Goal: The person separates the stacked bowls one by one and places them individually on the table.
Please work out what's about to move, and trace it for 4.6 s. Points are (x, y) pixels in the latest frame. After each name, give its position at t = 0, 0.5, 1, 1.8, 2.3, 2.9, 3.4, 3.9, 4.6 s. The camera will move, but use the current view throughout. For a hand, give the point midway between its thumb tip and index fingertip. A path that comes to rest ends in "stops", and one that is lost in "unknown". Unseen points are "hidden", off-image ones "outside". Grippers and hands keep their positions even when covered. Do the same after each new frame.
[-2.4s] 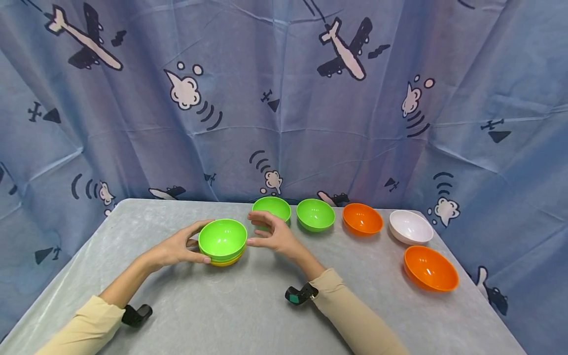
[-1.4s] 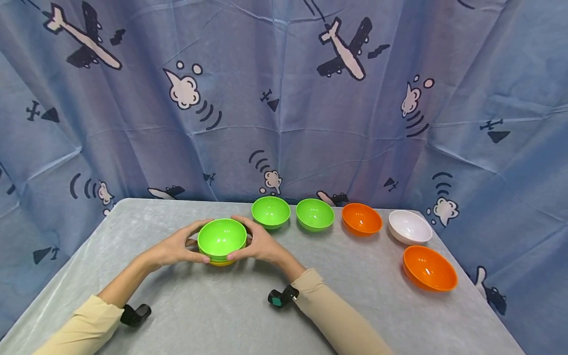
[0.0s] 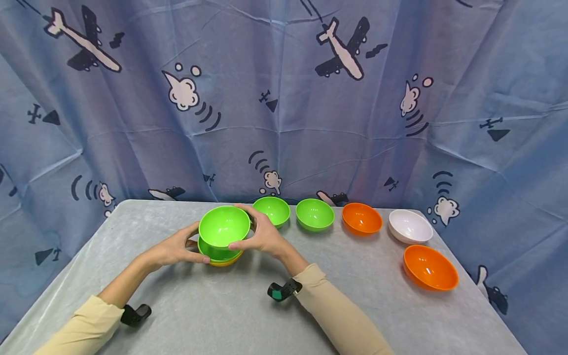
green plastic bowl: (225, 228) (230, 225) (245, 229) (269, 235) (286, 237) (306, 241) (320, 245) (337, 250) (361, 255)
right hand: (242, 224) (248, 222) (260, 226) (285, 231) (301, 234) (321, 238) (335, 243) (351, 247) (373, 254)

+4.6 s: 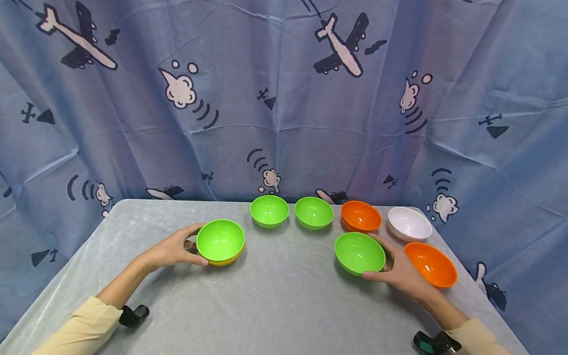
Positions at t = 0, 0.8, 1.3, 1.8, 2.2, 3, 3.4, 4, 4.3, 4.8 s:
right hand: (372, 252) (380, 254) (382, 255) (382, 248) (382, 242) (370, 233) (358, 229) (330, 225) (316, 224) (294, 225)

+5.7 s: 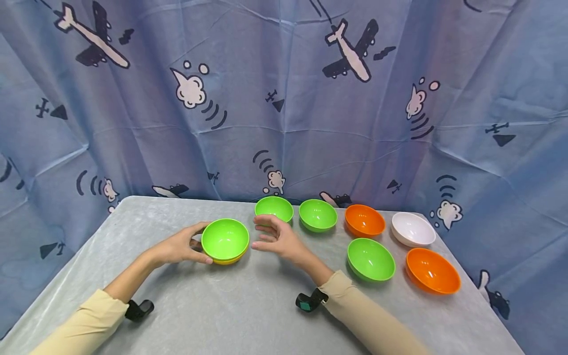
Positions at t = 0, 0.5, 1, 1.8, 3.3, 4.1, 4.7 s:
green plastic bowl: (225, 240) (225, 240) (225, 240) (226, 240) (239, 230) (251, 228) (263, 229)
yellow plastic bowl: (226, 258) (225, 259) (223, 260) (221, 260) (222, 248) (224, 244) (225, 244)
right hand: (263, 231) (251, 234) (241, 236) (238, 238) (253, 228) (265, 225) (278, 227)

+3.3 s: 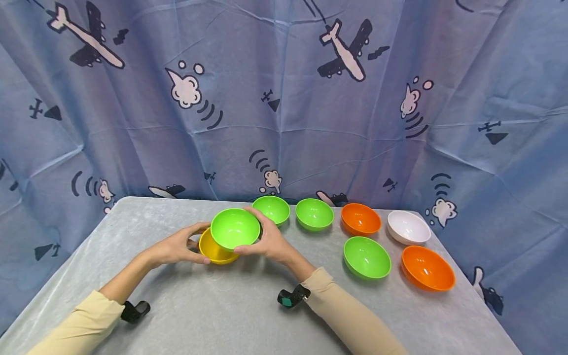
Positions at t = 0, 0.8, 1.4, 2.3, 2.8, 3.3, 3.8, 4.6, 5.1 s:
green plastic bowl: (235, 230) (247, 227) (260, 228) (282, 238) (297, 242) (307, 247) (310, 250) stops
right hand: (249, 227) (261, 224) (274, 226) (295, 235) (309, 239) (320, 245) (322, 247) stops

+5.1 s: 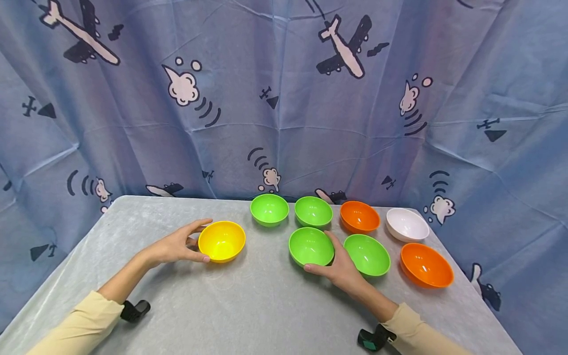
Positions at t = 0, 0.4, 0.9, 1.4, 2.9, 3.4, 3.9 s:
yellow plastic bowl: (222, 242) (222, 242) (221, 242) (222, 242) (247, 239) (259, 244) (261, 246)
left hand: (221, 237) (223, 237) (224, 238) (226, 239) (252, 236) (263, 241) (264, 242)

